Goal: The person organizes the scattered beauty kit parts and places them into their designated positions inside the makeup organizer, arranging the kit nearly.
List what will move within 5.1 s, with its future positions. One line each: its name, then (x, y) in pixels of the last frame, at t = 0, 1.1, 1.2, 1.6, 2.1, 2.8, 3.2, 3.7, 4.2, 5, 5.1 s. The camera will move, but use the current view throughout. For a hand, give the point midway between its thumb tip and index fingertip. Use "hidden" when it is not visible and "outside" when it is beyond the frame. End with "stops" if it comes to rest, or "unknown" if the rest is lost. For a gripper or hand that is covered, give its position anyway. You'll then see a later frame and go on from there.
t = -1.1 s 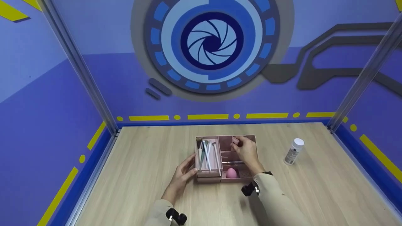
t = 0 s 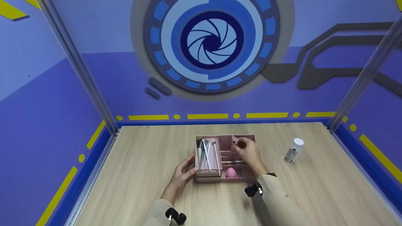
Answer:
right hand: (237, 145) (252, 142) (254, 141) (262, 139) (280, 136) (292, 136) (295, 138) (298, 141) (298, 145) (298, 150) (298, 149)

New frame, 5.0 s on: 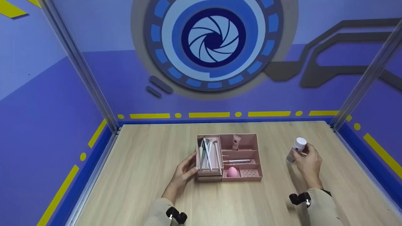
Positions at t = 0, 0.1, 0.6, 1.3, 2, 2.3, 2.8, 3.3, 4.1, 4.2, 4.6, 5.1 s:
white-capped bottle: (296, 151) (296, 150) (295, 150) (285, 139) (271, 132) (265, 132) (258, 133) (257, 133) (254, 138) (254, 138) (253, 139) (250, 140)
right hand: (300, 149) (300, 149) (299, 149) (288, 138) (274, 132) (269, 131) (262, 132) (260, 133) (257, 138) stops

